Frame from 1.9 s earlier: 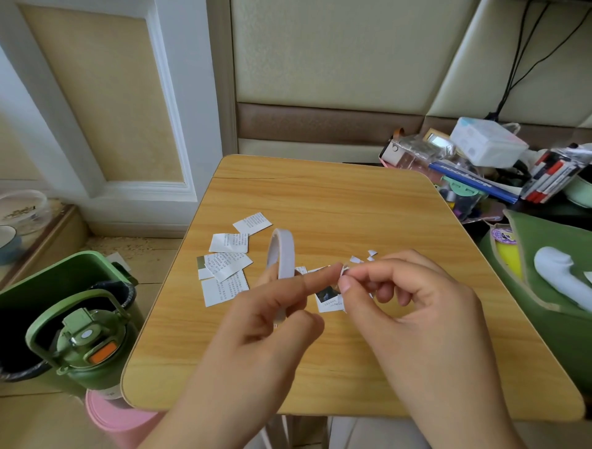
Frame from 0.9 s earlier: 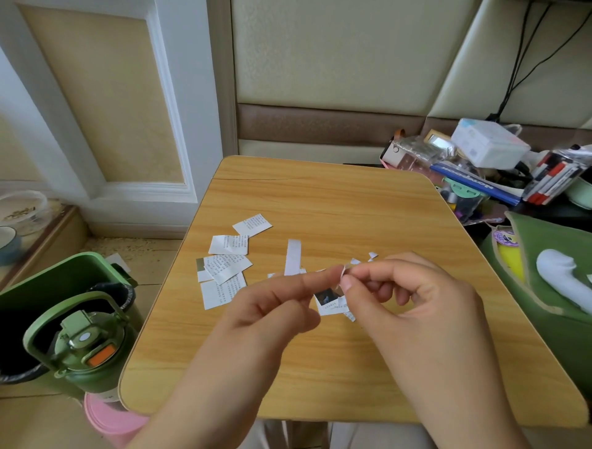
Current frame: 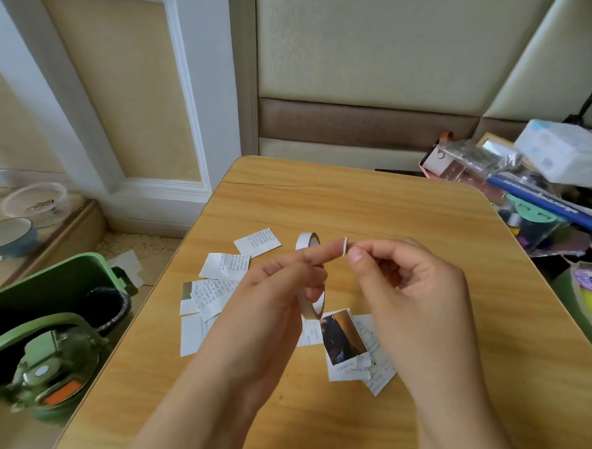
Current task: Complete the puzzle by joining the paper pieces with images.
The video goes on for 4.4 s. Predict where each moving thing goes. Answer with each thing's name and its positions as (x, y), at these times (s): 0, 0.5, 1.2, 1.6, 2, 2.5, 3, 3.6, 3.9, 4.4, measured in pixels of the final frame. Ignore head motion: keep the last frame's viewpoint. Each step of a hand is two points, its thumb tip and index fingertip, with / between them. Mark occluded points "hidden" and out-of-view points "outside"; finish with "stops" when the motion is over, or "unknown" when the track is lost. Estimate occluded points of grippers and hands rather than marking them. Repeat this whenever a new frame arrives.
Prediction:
white tape roll: (311, 274) (295, 220) (295, 263) (288, 266) (276, 268) (272, 270) (273, 272) (276, 275) (272, 271) (276, 274)
small piece of double-sided tape: (345, 246) (335, 230) (325, 241) (321, 249) (311, 252) (306, 251) stops
left hand: (330, 277)/(363, 249) (318, 254)/(345, 226) (311, 262)/(340, 245) (311, 288)/(335, 256) (297, 276)/(324, 253) (293, 275)/(320, 256) (295, 281)/(323, 257) (289, 280)/(320, 262) stops
right hand: (345, 250)/(342, 255) (330, 242)/(327, 248) (325, 246)/(320, 248) (315, 256)/(315, 260) (308, 260)/(306, 265) (304, 259)/(302, 259) (301, 260)/(302, 259) (301, 257)/(302, 261) (302, 262)/(301, 259) (305, 261)/(303, 264)

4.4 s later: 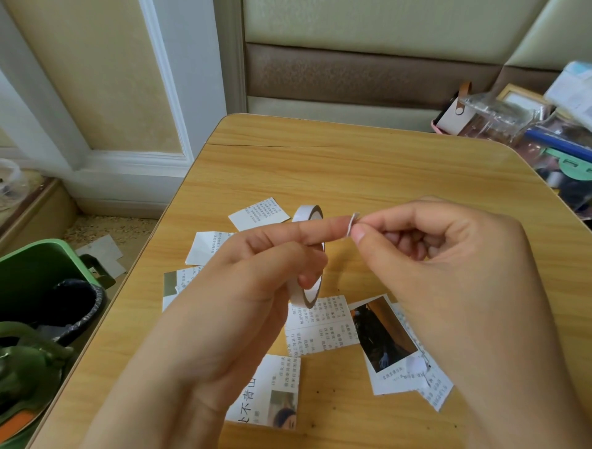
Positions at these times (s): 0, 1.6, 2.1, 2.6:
left hand: (327, 269)/(374, 234) (316, 262)/(341, 247) unknown

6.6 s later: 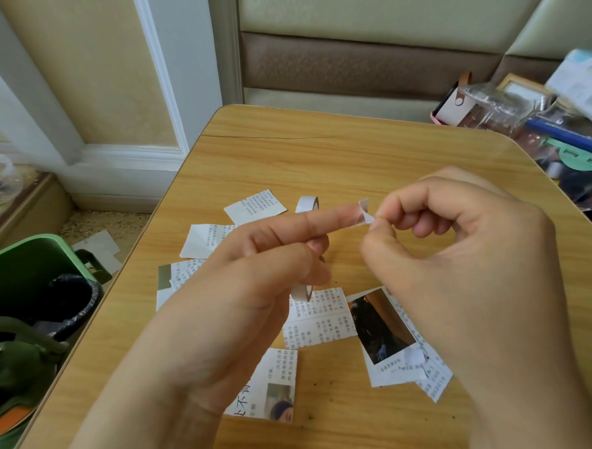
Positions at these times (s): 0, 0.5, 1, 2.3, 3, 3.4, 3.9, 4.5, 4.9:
white tape roll: hidden hidden (287, 254) (282, 273) (279, 282) (357, 342) (323, 392) (296, 415) (348, 318)
small piece of double-sided tape: (364, 209) (346, 205) (331, 202) (330, 206) (335, 202) (438, 275) (445, 367) (415, 379) (423, 427)
white tape backing scrap: (368, 218) (373, 212) (470, 223) hidden hidden hidden hidden hidden hidden
paper piece with printed text: (318, 318) (318, 318) (318, 318) (318, 318) (357, 295) (379, 422) (387, 434) stops
right hand: (374, 225)/(371, 232) (384, 229)/(379, 235) (474, 224)/(468, 242) (346, 327)/(345, 291) (349, 300)/(349, 266) (382, 430)/(406, 373) (475, 381)/(437, 320) (423, 361)/(420, 366) (430, 437)/(420, 436)

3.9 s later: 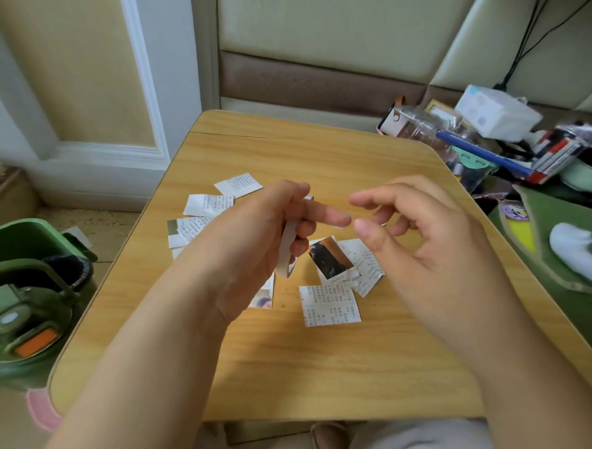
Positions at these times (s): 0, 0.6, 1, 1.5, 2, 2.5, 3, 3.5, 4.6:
white tape roll: (290, 241) (277, 252) (304, 221) (272, 222) (278, 232) (282, 234) (283, 236) (288, 237) (289, 238)
small piece of double-sided tape: (345, 220) (335, 235) (343, 273) (336, 292) (331, 301) (329, 304) (328, 306) (334, 308) hidden
left hand: (307, 189)/(345, 237) (314, 207)/(341, 248) (341, 242)/(352, 266) (311, 265)/(322, 255) (317, 287)/(312, 282) (315, 280)/(314, 287) (326, 280)/(315, 283) (328, 286)/(316, 289) (328, 283)/(322, 286)
right hand: (355, 220)/(342, 201) (341, 234)/(339, 235) (347, 279)/(340, 272) (357, 295)/(328, 302) (368, 312)/(321, 311) (355, 313)/(326, 312) (353, 317)/(325, 310) (362, 321)/(328, 304) (368, 327)/(334, 315)

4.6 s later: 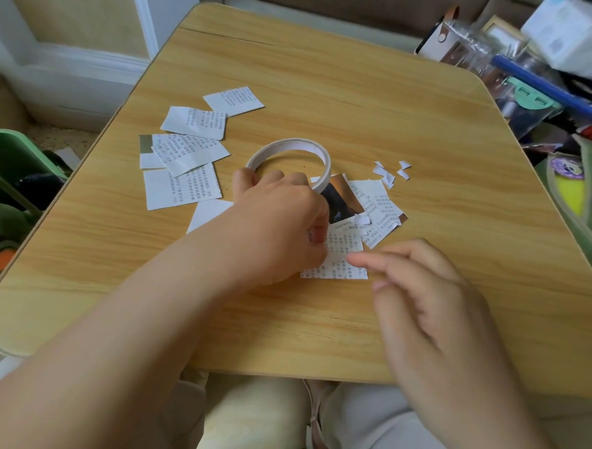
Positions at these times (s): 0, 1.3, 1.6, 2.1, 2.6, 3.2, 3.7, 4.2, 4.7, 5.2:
white tape roll: (288, 168) (281, 162) (271, 155) (259, 154) (263, 155) (257, 153) (259, 153) (257, 154) (263, 161) (259, 157)
paper piece with printed text: (334, 255) (334, 255) (334, 255) (334, 255) (334, 255) (334, 255) (300, 260) (318, 275) (302, 271) (302, 274)
paper piece with dark and orange photo: (340, 200) (340, 200) (328, 197) (363, 188) (329, 248) (330, 247) (333, 249) (329, 248) stops
left hand: (331, 228)/(323, 230) (326, 230)/(315, 227) (310, 216)/(308, 219) (314, 231)/(310, 208) (310, 222)/(312, 213) (308, 210)/(302, 209) (310, 226)/(302, 214) (306, 217)/(299, 211) (322, 250)/(305, 219) (321, 252)/(301, 218)
right hand: (374, 284)/(333, 266) (386, 242)/(374, 220) (325, 206)/(307, 155) (356, 180)/(357, 169) (338, 227)/(348, 244) (340, 228)/(346, 244) (346, 227)/(352, 248) (341, 227)/(345, 244) (333, 234)/(345, 241) (338, 240)/(348, 237)

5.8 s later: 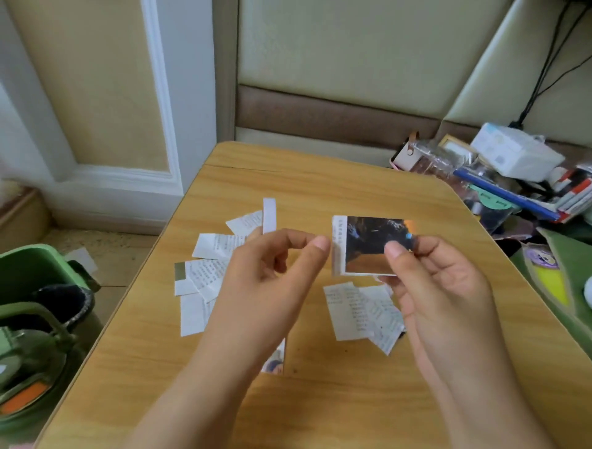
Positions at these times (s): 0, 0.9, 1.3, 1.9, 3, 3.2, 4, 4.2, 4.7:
white tape roll: (269, 227) (298, 228) (296, 231) (308, 245) (316, 253) (317, 254) (326, 262) (321, 266) (320, 271)
paper piece with dark and orange photo: (373, 245) (366, 268) (363, 271) (363, 282) (359, 288) (360, 289) (365, 292) (364, 282) (357, 287)
left hand: (337, 240)/(336, 244) (356, 251)/(343, 270) (361, 249)/(349, 257) (354, 269)/(353, 272) (355, 264)/(361, 263) (360, 263)/(359, 266) (371, 270)/(358, 275) (361, 268)/(353, 272) (352, 266)/(356, 268)
right hand: (379, 245)/(383, 249) (385, 265)/(384, 272) (375, 266)/(382, 274) (380, 267)/(383, 270) (373, 274)/(381, 274) (374, 274)/(382, 276) (368, 272)/(382, 280) (376, 275)/(380, 269) (366, 286)/(369, 278)

